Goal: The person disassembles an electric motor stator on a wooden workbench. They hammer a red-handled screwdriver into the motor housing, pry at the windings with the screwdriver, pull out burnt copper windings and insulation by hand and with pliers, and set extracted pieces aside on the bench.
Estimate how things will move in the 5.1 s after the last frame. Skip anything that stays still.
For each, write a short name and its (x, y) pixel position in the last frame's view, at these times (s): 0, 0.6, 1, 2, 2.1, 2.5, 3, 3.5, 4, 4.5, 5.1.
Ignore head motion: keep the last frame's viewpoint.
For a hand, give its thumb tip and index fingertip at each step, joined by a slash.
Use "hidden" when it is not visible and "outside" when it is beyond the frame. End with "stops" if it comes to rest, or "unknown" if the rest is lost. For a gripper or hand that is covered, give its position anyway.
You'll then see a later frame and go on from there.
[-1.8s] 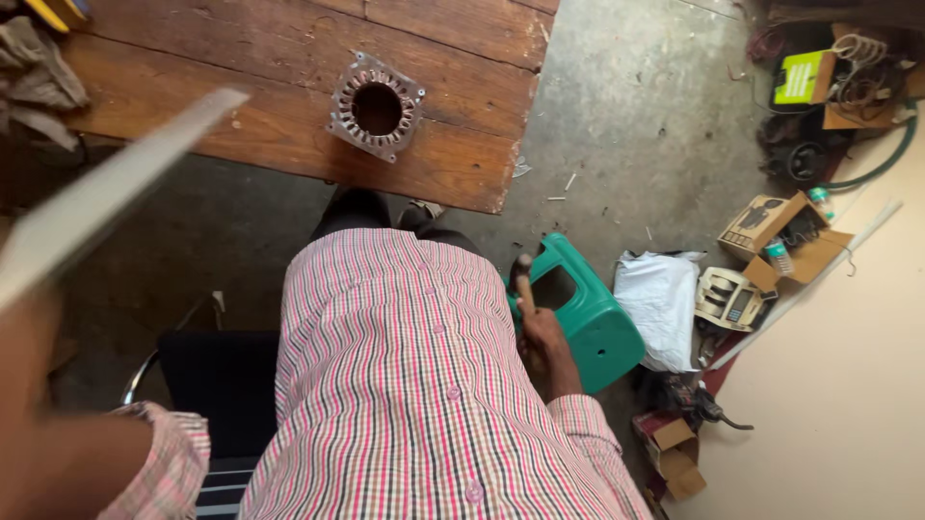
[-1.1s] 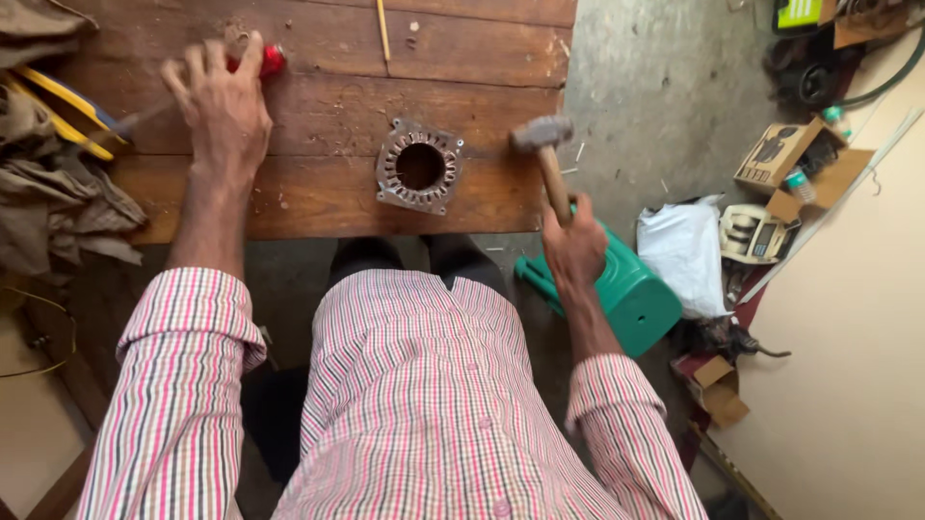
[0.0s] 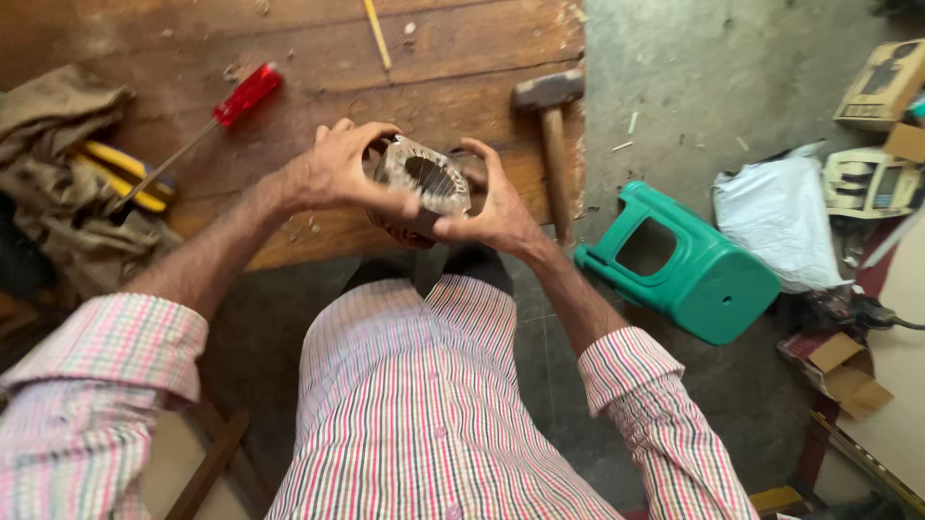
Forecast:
motor stator with copper windings: (423, 185) (427, 187) (434, 178) (436, 173) (436, 175) (437, 175) (433, 179) (433, 179) (433, 179) (445, 175) (443, 157)
red-handled screwdriver: (207, 130) (207, 130) (207, 130) (207, 130) (207, 130) (207, 130) (221, 118) (379, 188) (554, 285) (552, 279) (547, 273)
left hand: (404, 208)/(395, 157) (369, 117)/(355, 177) (504, 280)/(504, 231) (458, 158)/(469, 137) (457, 157)/(465, 137) (461, 149)/(467, 125) (241, 120)/(214, 91) (376, 198)/(385, 183) (477, 225)/(442, 121) (482, 214)/(444, 125) (468, 202)/(441, 101)
right hand: (447, 224)/(465, 149) (483, 191)/(463, 219) (526, 238)/(495, 218) (537, 319)/(542, 305) (542, 321)/(546, 310) (548, 332)/(549, 329) (567, 366)/(541, 338) (506, 270)/(532, 213) (569, 318)/(580, 294) (573, 313)/(588, 288) (564, 301)/(580, 277)

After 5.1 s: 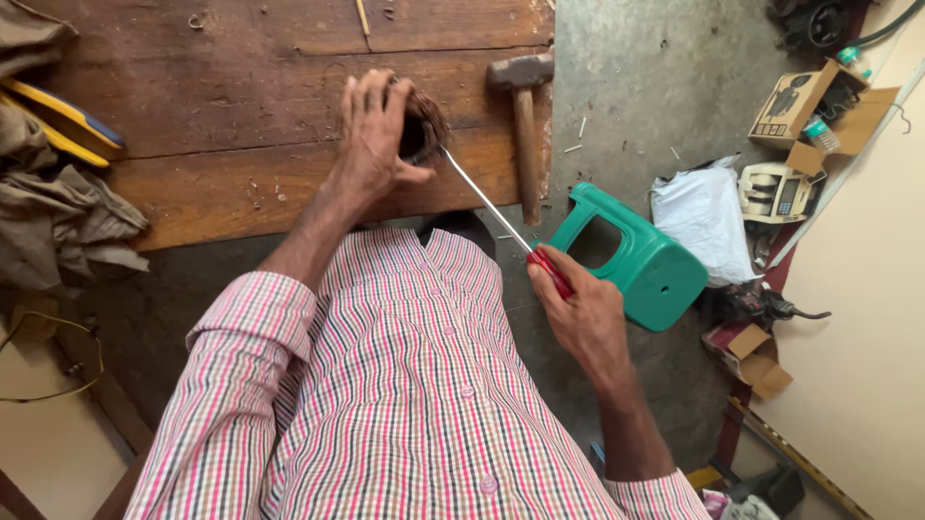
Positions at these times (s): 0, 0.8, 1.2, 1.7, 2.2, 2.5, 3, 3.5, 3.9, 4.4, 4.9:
motor stator with copper windings: (413, 130) (368, 57) stops
red-handled screwdriver: (517, 238) (470, 182) (474, 167) (470, 156) (445, 136) (451, 127) (462, 110) (475, 92) (489, 168) (479, 165) (487, 140)
left hand: (432, 182)/(409, 80) (391, 122)/outside (389, 129)/(376, 9) (389, 129)/(377, 15) (393, 126)/(374, 12) (398, 115)/(378, 9) (398, 97)/(378, 26) (402, 130)/outside stops
right hand: (531, 268)/(545, 247) (492, 212)/(503, 197) (498, 201)/(502, 193) (492, 182)/(495, 185) (459, 161)/(485, 162) (363, 81)/(417, 85) outside (497, 117)/(517, 91) (509, 198)/(518, 184) (501, 188)/(499, 184) (515, 158)/(503, 154)

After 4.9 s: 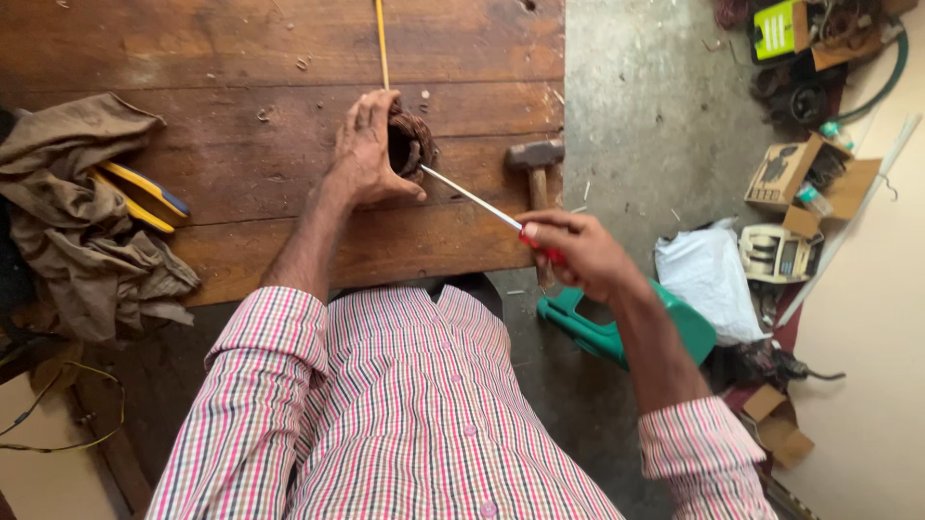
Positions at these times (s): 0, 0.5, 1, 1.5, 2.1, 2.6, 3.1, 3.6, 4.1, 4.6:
motor stator with copper windings: (405, 144) (404, 148) hidden hidden (412, 137) (411, 133) (412, 141) (418, 141) (414, 148) (402, 164)
red-handled screwdriver: (503, 217) (499, 216) hidden hidden (478, 237) (474, 246) (486, 240) (480, 213) (487, 224) (444, 239)
left hand: (423, 203)/(394, 92) (423, 199)/(395, 93) (426, 202)/(403, 101) (427, 185)/(399, 98) (419, 202)/(400, 91) (411, 198)/(405, 89) (416, 198)/(407, 92) (419, 198)/(409, 90) (414, 201)/(410, 94) (402, 211)/(406, 103)
right hand: (527, 232)/(516, 227) (519, 216)/(510, 225) (371, 63)/(380, 93) (258, 14)/(254, 25) (495, 262)/(500, 261) (493, 268)/(483, 287) (504, 269)/(510, 275) (500, 222)/(506, 257) (491, 247)/(506, 266) (442, 273)/(455, 283)

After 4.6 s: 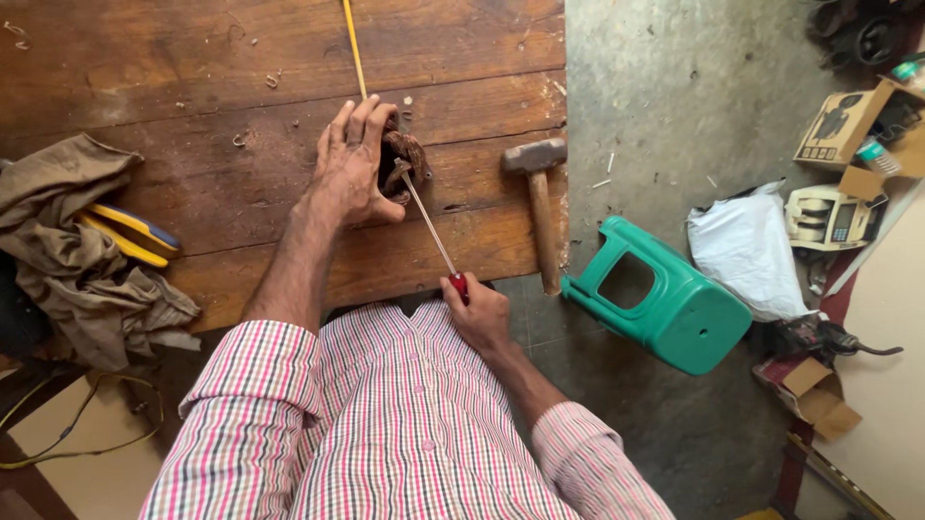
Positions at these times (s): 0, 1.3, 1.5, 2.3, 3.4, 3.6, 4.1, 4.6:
motor stator with copper windings: (397, 165) (394, 145) (389, 154) outside outside stops
wooden-handled hammer: (539, 199) (539, 199) (539, 199) (539, 199) (539, 199) (539, 199) (539, 199) (544, 182)
red-handled screwdriver: (441, 251) (472, 191) (472, 176) (472, 176) (472, 176) (472, 176) (472, 176) (484, 172)
brown cloth rag: (69, 260) (69, 260) (69, 260) (69, 260) outside (355, 386) (394, 347) (334, 154)
left hand: (397, 223)/(390, 107) (410, 152)/(398, 158) (411, 154)/(396, 162) outside outside (366, 398)/(385, 371) (366, 296)/(379, 284) (362, 78)/(343, 71)
right hand: (443, 282)/(458, 290) (484, 236)/(497, 225) (508, 236)/(521, 215) (573, 355)/(594, 346) (507, 346)/(510, 312) (476, 383)/(471, 323) (451, 320)/(458, 291) (497, 226)/(525, 210)

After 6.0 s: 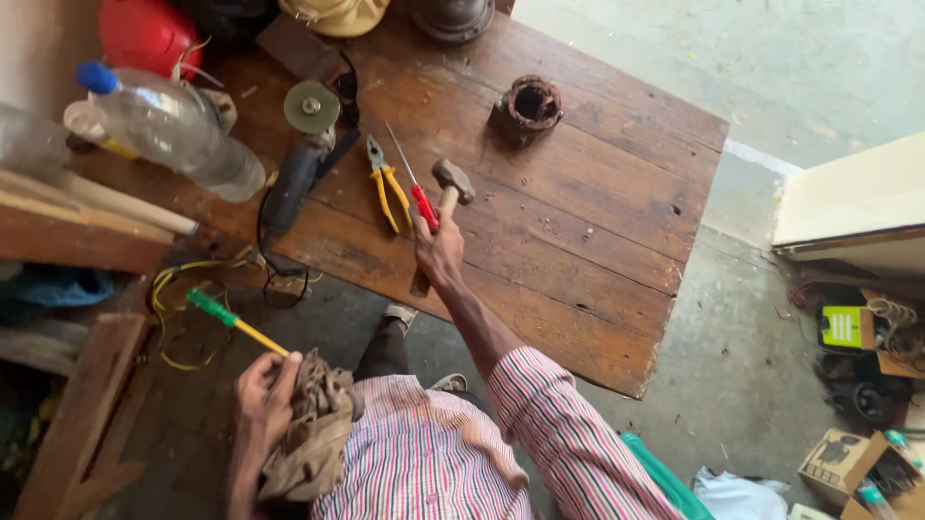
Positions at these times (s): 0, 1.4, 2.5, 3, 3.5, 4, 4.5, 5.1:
wooden-handled hammer: (445, 211) (424, 135) stops
red-handled screwdriver: (413, 179) (385, 128) stops
green-handled screwdriver with yellow shaft: (246, 328) (380, 128) stops
brown cloth rag: (311, 430) (391, 263) (543, 229) (632, 394) (637, 379) (540, 254) (676, 302) outside
left hand: (298, 357)/(296, 372) (380, 236)/(399, 243) (295, 336)/(301, 335) (371, 314)/(374, 316) (284, 328)/(282, 330) (316, 340)/(310, 334) (309, 308)/(302, 307) (557, 111)/(545, 106)
right hand: (419, 215)/(430, 209) (392, 265)/(419, 241) (515, 246)/(522, 249) (598, 407)/(624, 406) (594, 376)/(607, 371) (489, 267)/(500, 245) (642, 293)/(675, 303) outside

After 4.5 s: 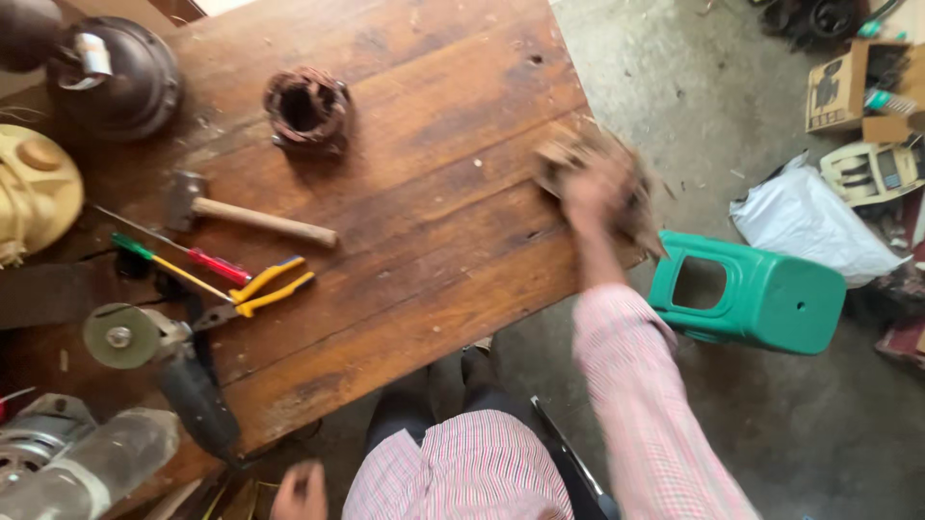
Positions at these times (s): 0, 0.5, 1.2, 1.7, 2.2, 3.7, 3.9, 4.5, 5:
motor stator with copper windings: (306, 110) (313, 117) (431, 248) (480, 296) (457, 263) (463, 263) (461, 252) stops
brown cloth rag: (600, 176) (565, 515) (641, 330) (363, 202) stops
yellow-handled pliers: (257, 292) (257, 292) (257, 292) (257, 292) (257, 292) (539, 289) (526, 286) (530, 268) (521, 271)
left hand: (316, 447)/(312, 448) (324, 79)/(309, 82) (423, 254)/(425, 236) (498, 309)/(492, 295) (409, 256)/(403, 262) (487, 292)/(443, 261) (486, 284)/(427, 236) stops
right hand: (564, 160)/(599, 142) (571, 507)/(575, 510) (657, 337)/(678, 333) (493, 188)/(495, 152) (629, 300)/(626, 294) (562, 321)/(554, 316) (545, 311)/(542, 308) (539, 280)/(545, 285) (530, 298)/(536, 297)

